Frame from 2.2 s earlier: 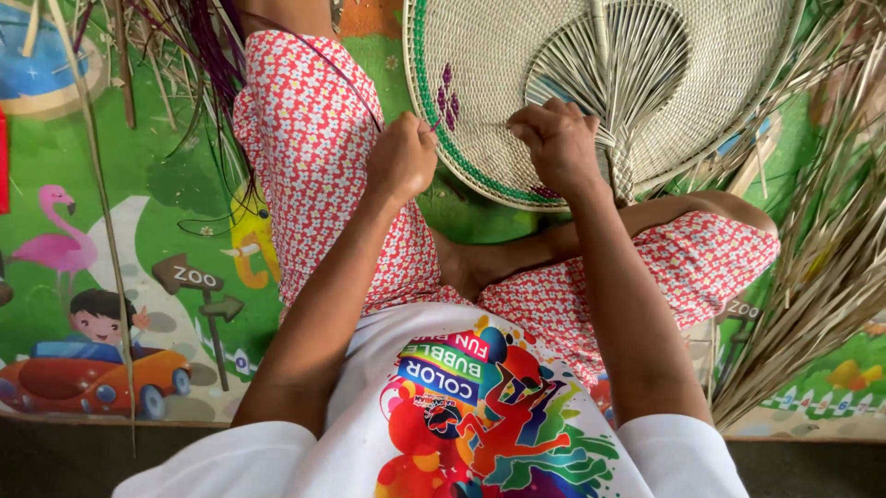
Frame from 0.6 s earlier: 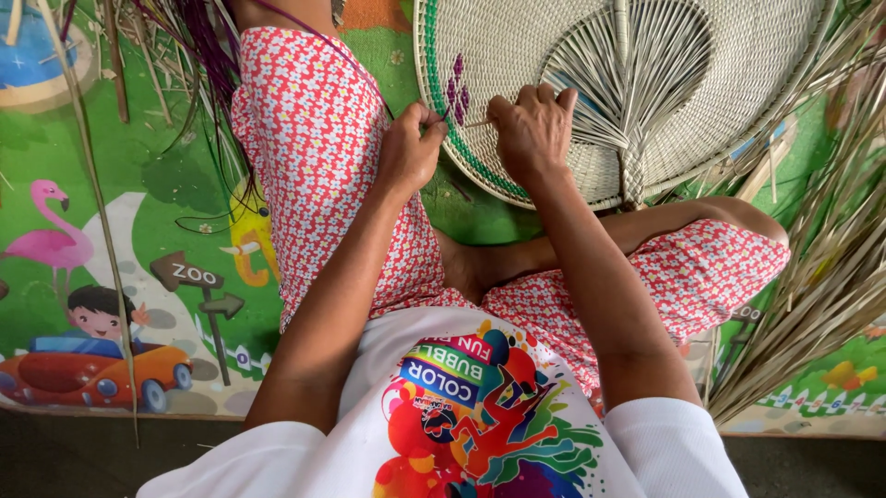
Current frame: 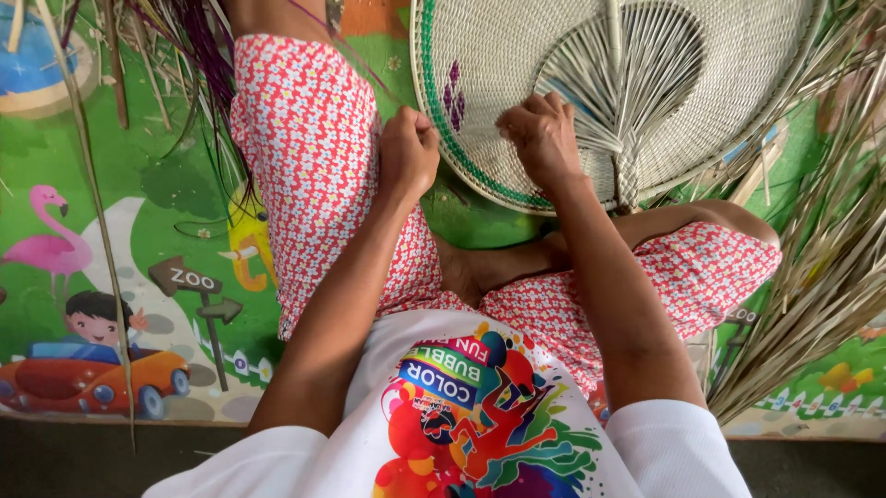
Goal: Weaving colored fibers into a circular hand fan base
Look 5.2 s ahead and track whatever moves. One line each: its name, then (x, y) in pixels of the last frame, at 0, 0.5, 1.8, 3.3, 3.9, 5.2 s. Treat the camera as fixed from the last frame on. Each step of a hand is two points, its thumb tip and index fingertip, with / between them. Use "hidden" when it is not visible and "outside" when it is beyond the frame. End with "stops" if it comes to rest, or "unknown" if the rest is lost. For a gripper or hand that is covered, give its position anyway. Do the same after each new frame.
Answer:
left hand: (427, 130)/(426, 127) (448, 136)/(424, 125) (449, 136)/(424, 125) (443, 143)/(433, 131) (452, 136)/(429, 132) (438, 143)/(433, 141)

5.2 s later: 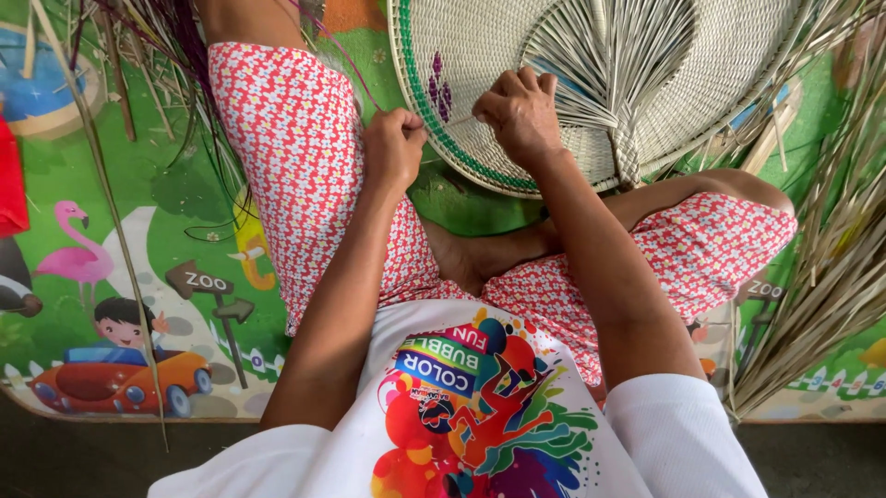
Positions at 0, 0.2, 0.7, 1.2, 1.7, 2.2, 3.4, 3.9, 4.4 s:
purple fiber strip: (346, 58) (349, 60) (383, 58) (389, 88) (388, 84) (390, 85) (448, 132) (510, 96) (638, 69)
left hand: (425, 130)/(420, 128) (426, 131)/(423, 130) (448, 124)/(447, 126) (429, 133)/(429, 140) (425, 132)/(424, 134) (431, 126)/(426, 127) (421, 134)/(415, 134) (441, 134)/(422, 131) (441, 130)/(425, 130)
right hand: (476, 111)/(478, 111) (476, 113)/(472, 86) (467, 102)/(468, 115) (490, 110)/(485, 109) (498, 113)/(487, 110) (507, 111)/(499, 107) (462, 139)/(471, 131) (583, 61)/(588, 69) (870, 4)/(867, 9)

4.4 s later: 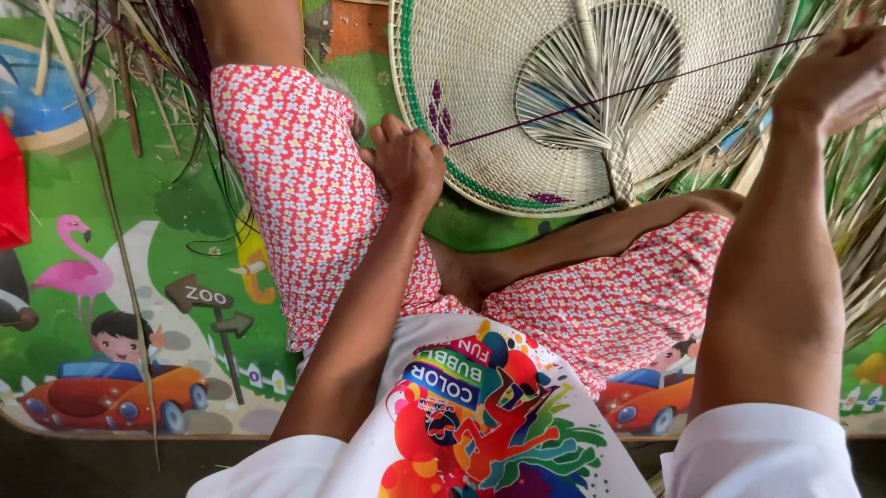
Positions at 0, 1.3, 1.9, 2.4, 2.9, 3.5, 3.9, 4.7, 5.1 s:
round woven palm fan: (591, 61) (582, 64) (585, 71) (583, 74) stops
purple fiber strip: (630, 91) (613, 99) (605, 84) (595, 88) stops
left hand: (441, 147)/(426, 147) (414, 154)/(420, 159) (412, 157)/(415, 149) (414, 158)/(417, 151) (433, 150)/(418, 151) (437, 146)/(422, 146) stops
right hand: (846, 35)/(843, 39) (458, 142)/(470, 145) (464, 143)/(477, 140) (469, 132)/(478, 136) stops

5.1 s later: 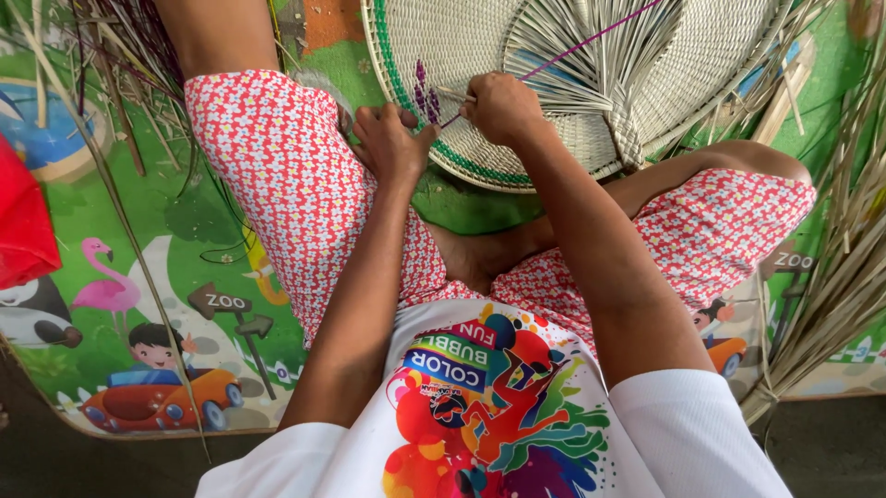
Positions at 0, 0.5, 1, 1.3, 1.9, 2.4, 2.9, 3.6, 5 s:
purple fiber strip: (581, 44) (570, 106) (451, 118) (437, 75) (266, 74) (392, 76) hidden hidden (456, 90)
thin wooden needle: (455, 94) (461, 162) (495, 97) (664, 79) (498, 175) (576, 144) (645, 116) hidden hidden
left hand: (432, 132)/(411, 125) (435, 128)/(411, 127) (453, 118)/(436, 132) (41, 96)/(65, 103) (449, 197)/(469, 185) (429, 228)/(427, 232) unknown
right hand: (461, 106)/(473, 109) (459, 188)/(470, 185) (453, 113)/(474, 122) (607, 69)/(628, 85) (461, 189)/(471, 187) (520, 185)/(521, 189) (617, 116)/(642, 115) (625, 130)/(644, 119) (465, 116)/(477, 108)

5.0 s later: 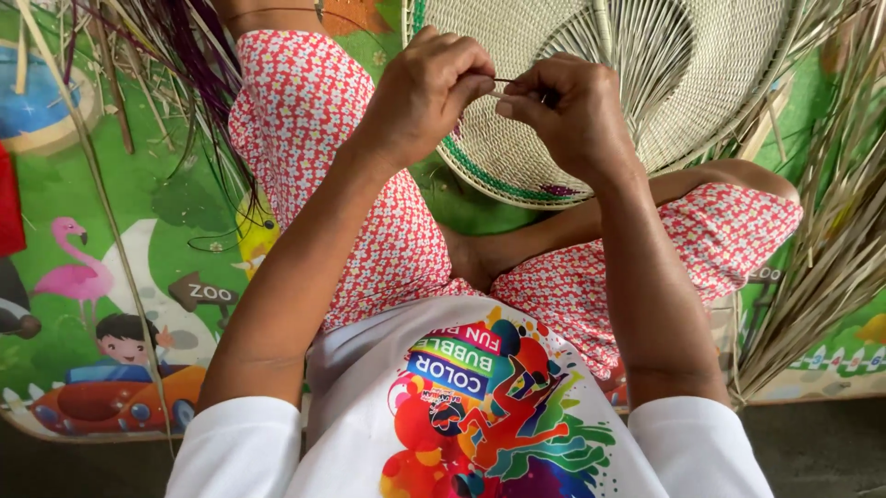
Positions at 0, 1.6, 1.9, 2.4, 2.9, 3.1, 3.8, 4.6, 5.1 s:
purple fiber strip: (493, 79) hidden (286, 58) stops
thin wooden needle: hidden (545, 110) (520, 111) (507, 110) stops
right hand: (497, 106)/(510, 99) (546, 104)/(551, 105) (534, 111)/(542, 110) (525, 108)/(533, 109) (526, 108)/(532, 108) (525, 109)/(531, 108) (522, 108)/(529, 106) (516, 104)/(525, 103) (524, 104)/(530, 105)

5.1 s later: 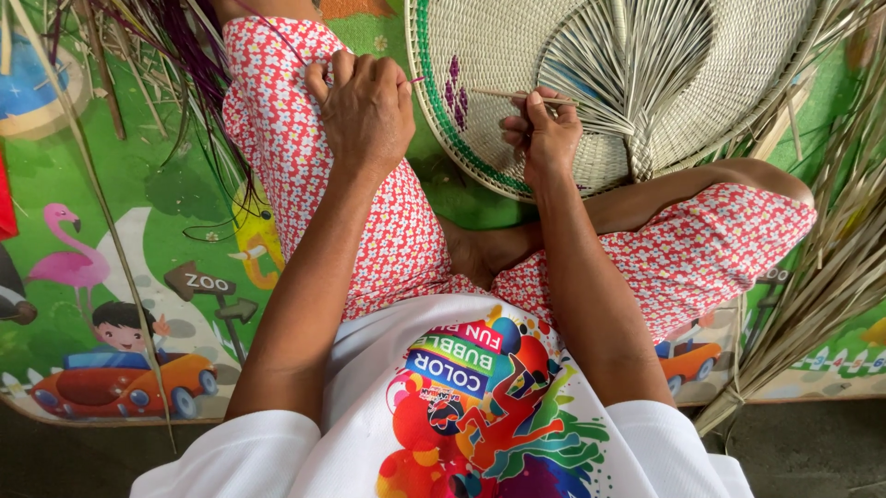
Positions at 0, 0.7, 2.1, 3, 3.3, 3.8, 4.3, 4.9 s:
purple fiber strip: (288, 41) (288, 41) (436, 92) (439, 90) (439, 89) (439, 90) (443, 89) (474, 95)
thin wooden needle: (521, 95) (515, 93) (508, 91) (508, 87) stops
left hand: (406, 84)/(397, 90) (406, 83)/(396, 89) (432, 90)/(428, 94) (450, 91)/(430, 89) (449, 90)/(430, 91) (449, 90)/(430, 93) (453, 93)/(431, 95) (456, 86)/(453, 97)
right hand: (535, 94)/(541, 95) (527, 90)/(533, 92) (530, 86)/(538, 83) (521, 84)/(532, 81) (517, 85)/(529, 81) (516, 88)/(537, 84) (520, 85)/(562, 81) (497, 71)/(488, 90)

